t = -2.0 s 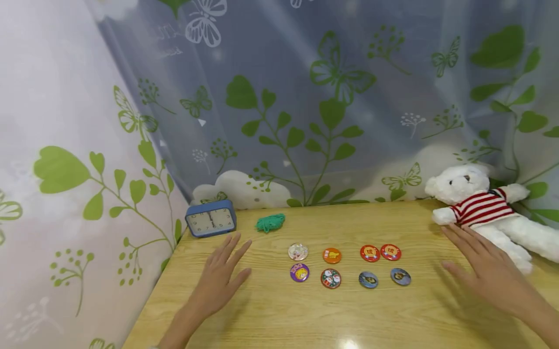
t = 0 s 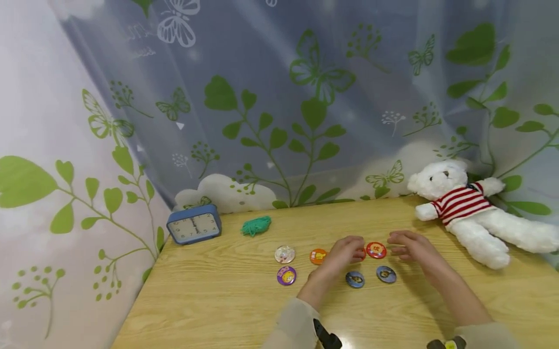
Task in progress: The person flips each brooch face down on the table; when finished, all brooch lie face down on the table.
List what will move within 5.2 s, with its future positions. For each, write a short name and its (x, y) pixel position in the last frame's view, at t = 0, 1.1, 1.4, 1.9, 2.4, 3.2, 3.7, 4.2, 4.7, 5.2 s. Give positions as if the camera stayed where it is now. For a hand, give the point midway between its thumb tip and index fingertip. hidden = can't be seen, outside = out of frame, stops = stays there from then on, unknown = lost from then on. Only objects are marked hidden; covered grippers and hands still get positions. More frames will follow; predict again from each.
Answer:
left hand: (359, 236) (371, 240) (373, 240) (372, 240) (367, 238) (367, 236) (366, 238) (366, 239) (371, 244) (373, 246)
right hand: (387, 230) (384, 236) (383, 238) (380, 243) (382, 243) (378, 238) (377, 239) (381, 242) (384, 246) (385, 246)

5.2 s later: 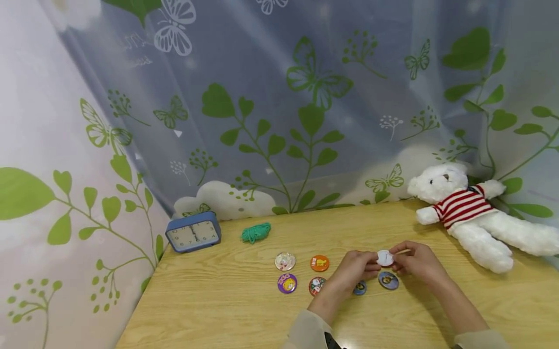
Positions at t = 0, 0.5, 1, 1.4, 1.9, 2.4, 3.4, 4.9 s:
left hand: (374, 251) (374, 250) (357, 234) (342, 231) (343, 245) (343, 248) (347, 251) (347, 244)
right hand: (386, 251) (390, 244) (383, 235) (370, 237) (364, 242) (362, 244) stops

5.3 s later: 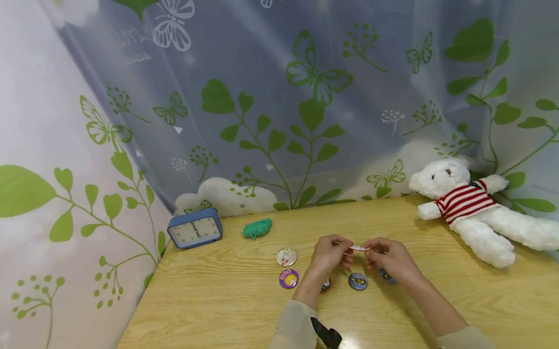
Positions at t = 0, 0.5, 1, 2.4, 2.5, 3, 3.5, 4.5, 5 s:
left hand: (348, 240) (348, 241) (347, 241) (348, 244) (348, 244) (346, 245) (356, 246) (378, 268) (386, 271)
right hand: (359, 246) (359, 245) (359, 243) (362, 243) (362, 243) (363, 242) (366, 240) (393, 254) (391, 256)

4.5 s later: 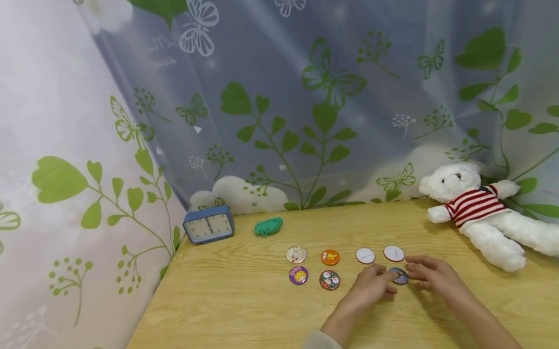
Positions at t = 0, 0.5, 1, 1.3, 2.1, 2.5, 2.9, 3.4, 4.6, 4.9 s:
right hand: (402, 255) (400, 257) (401, 261) (401, 263) (406, 265) (404, 267) stops

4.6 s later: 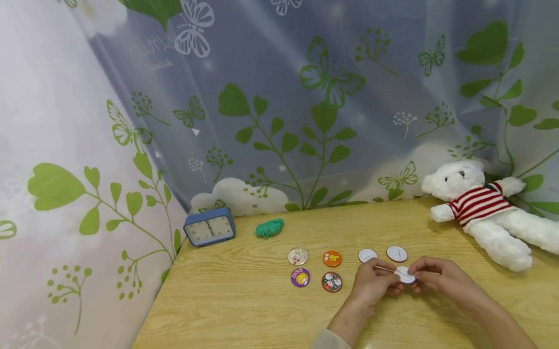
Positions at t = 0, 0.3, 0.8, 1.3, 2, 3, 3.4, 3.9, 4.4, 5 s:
left hand: (393, 267) (394, 267) (396, 271) (397, 271) (397, 269) (391, 263) (373, 256) (352, 262) (358, 270) (358, 268)
right hand: (403, 268) (406, 270) (410, 270) (413, 263) (412, 262) (411, 256) (406, 254) (386, 259) (376, 264) (372, 262)

